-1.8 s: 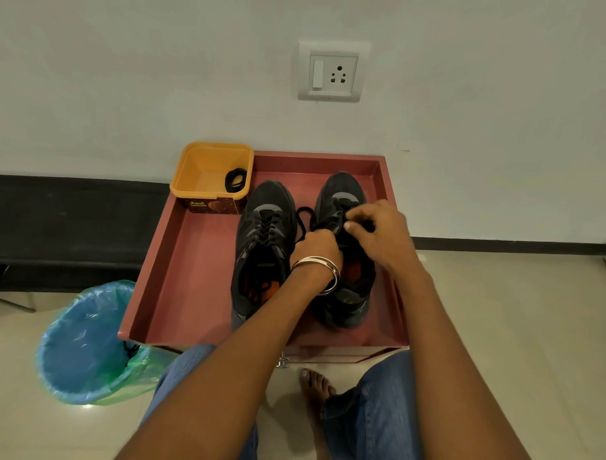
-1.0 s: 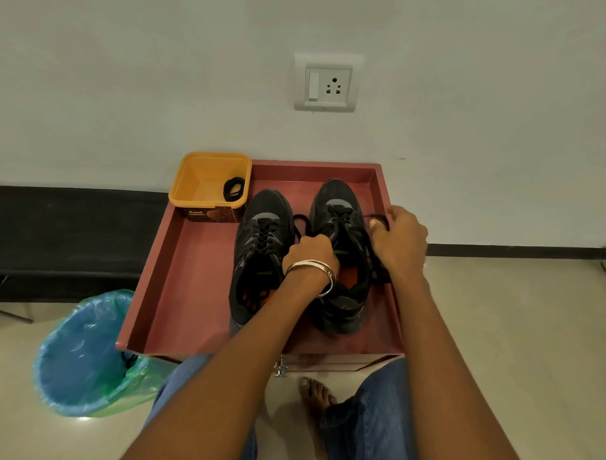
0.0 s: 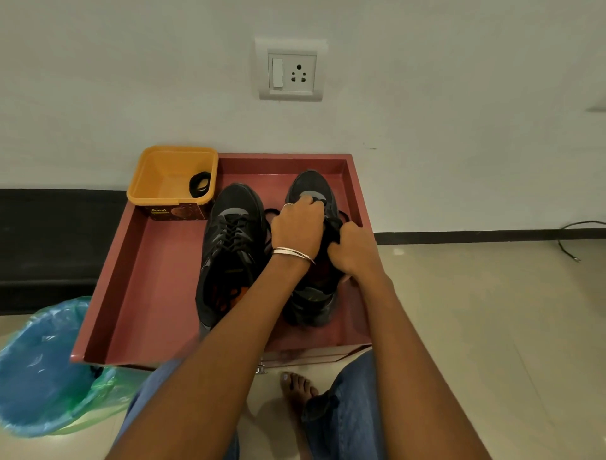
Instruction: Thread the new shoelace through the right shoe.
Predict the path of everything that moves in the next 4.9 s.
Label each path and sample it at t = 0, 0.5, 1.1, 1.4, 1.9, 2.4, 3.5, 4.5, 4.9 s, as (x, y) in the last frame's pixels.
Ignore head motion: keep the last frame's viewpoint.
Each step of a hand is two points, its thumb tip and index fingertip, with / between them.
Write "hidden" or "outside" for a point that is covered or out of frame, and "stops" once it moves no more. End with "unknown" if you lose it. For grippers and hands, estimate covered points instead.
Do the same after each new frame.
black shoelace: (320, 212) (308, 210) (323, 217) (319, 218) (289, 198) (321, 216) (289, 215) (283, 188) (318, 210)
left hand: (314, 208)/(313, 210) (295, 204)/(294, 213) (316, 217)/(314, 215) (314, 213)/(312, 218) (268, 186)/(275, 181) (316, 219)/(316, 212) (295, 174)/(299, 177) (263, 169)/(262, 171) (322, 217)/(315, 200)

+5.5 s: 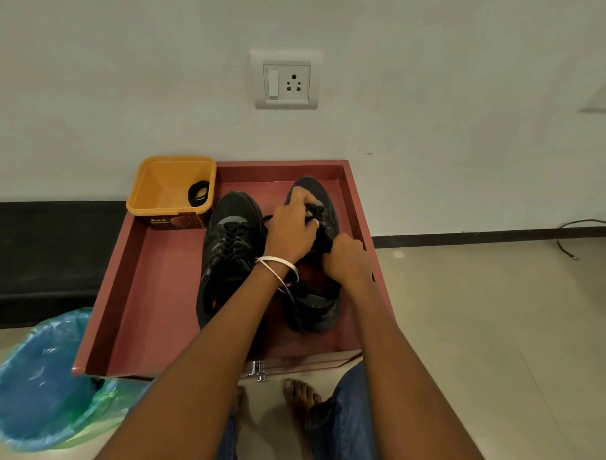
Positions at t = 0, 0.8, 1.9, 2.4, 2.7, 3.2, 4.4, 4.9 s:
black shoelace: (315, 215) (290, 215) (313, 220) (309, 223) (305, 222) (329, 217) (316, 220) (306, 221)
left hand: (312, 218)/(311, 200) (268, 209)/(259, 191) (299, 245)/(283, 246) (300, 245)/(289, 247) stops
right hand: (323, 252)/(332, 248) (325, 254)/(334, 248) (326, 213)/(327, 218) (313, 228)/(310, 219) (312, 223)/(314, 217) (365, 210)/(373, 203) (330, 198)/(332, 194) (322, 220)/(317, 217)

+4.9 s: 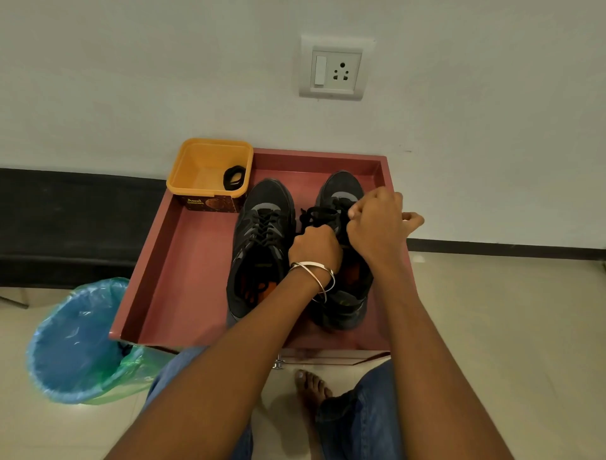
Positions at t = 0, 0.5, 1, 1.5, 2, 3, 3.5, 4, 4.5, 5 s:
black shoelace: (341, 215) (362, 219) (349, 215) (360, 189) (368, 210) (344, 199) (342, 210) (341, 208) (390, 220) (368, 219)
left hand: (328, 238)/(321, 241) (329, 239)/(321, 238) (330, 239)/(321, 238) (331, 240)/(321, 238) (334, 242)/(321, 240) (333, 242)/(322, 241) (332, 237)/(318, 239) (331, 236)/(318, 240) (328, 238)/(318, 239) (340, 237)/(320, 236)
right hand: (358, 215)/(352, 212) (397, 172)/(391, 168) (347, 220)/(340, 200) (397, 167)/(398, 166) (385, 197)/(392, 201) (357, 167)/(364, 138) (345, 222)/(344, 217) (344, 213)/(347, 212) (412, 208)/(410, 203) (366, 215)/(373, 209)

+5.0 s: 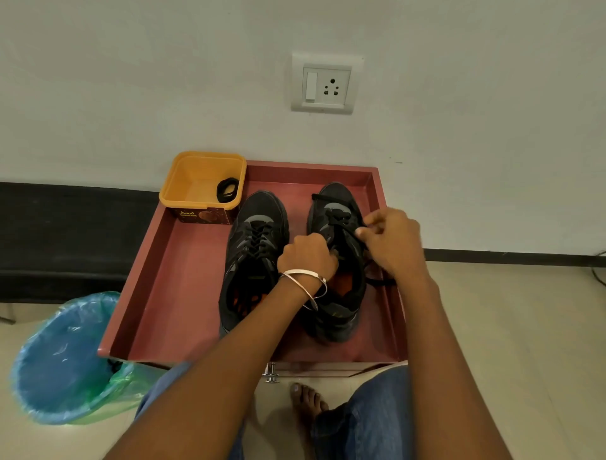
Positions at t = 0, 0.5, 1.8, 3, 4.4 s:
black shoelace: (360, 230) (347, 219) (304, 206) (348, 221) (310, 206)
left hand: (333, 248)/(313, 247) (342, 221)/(346, 217) (280, 168)/(281, 168) (341, 212)/(336, 218) (281, 182)/(285, 178)
right hand: (358, 226)/(365, 220) (349, 258)/(362, 242) (345, 258)/(355, 252) (358, 247)/(362, 248) (349, 254)/(354, 250)

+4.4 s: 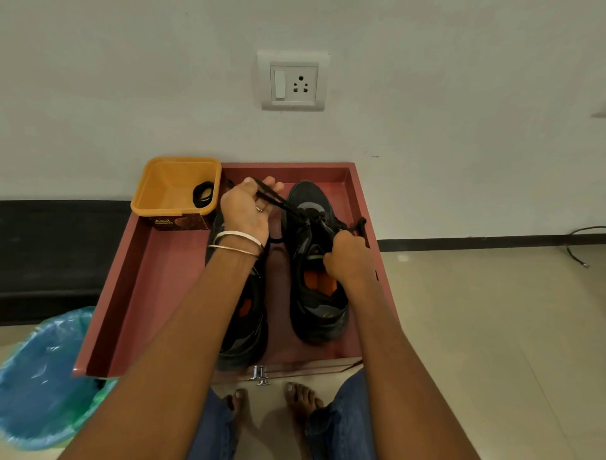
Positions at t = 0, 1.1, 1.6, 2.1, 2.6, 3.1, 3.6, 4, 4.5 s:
black shoelace: (287, 206) (294, 195) (316, 215) (328, 219) (290, 190) (325, 223) (318, 216) (292, 208) (314, 219)
left hand: (256, 183)/(259, 179) (268, 177)/(277, 182) (318, 214)/(322, 214) (316, 219)/(314, 223) (269, 169)/(275, 170) (314, 220)/(315, 217) (311, 218)/(318, 221) (286, 200)/(291, 202) (315, 242)/(297, 238)
right hand: (329, 251)/(335, 247) (330, 251)/(337, 243) (332, 249)/(335, 246) (331, 246)/(333, 245) (329, 250)/(335, 246) (333, 246)/(335, 246) (327, 250)/(333, 246) (328, 250)/(333, 247) (317, 230)/(313, 204)

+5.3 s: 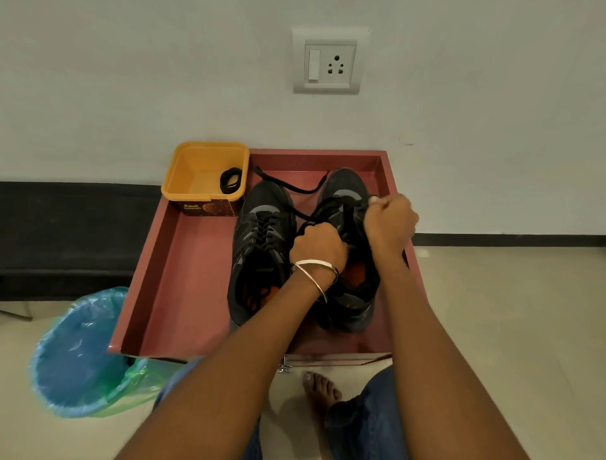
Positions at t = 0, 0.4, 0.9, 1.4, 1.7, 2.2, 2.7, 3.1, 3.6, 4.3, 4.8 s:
black shoelace: (353, 204) (341, 204) (348, 199) (359, 210) (342, 214) (341, 209) (373, 211) (341, 209) (386, 216) (388, 216) (385, 239)
left hand: (339, 237)/(325, 238) (339, 238)/(325, 240) (340, 237)/(323, 238) (342, 238)/(324, 237) (339, 238)/(324, 238) (339, 237)/(324, 236) (339, 238)/(324, 236) (336, 235)/(323, 236) (337, 237)/(324, 236) (336, 236)/(325, 236) (357, 232)/(329, 238)
right hand: (378, 196)/(376, 204) (354, 210)/(347, 198) (372, 191)/(377, 192) (390, 190)/(399, 175) (351, 213)/(348, 206) (356, 202)/(350, 205) (406, 161)/(398, 165) (352, 207)/(354, 209) (398, 164)/(394, 174) (406, 207)/(397, 199) (378, 219)/(392, 227)

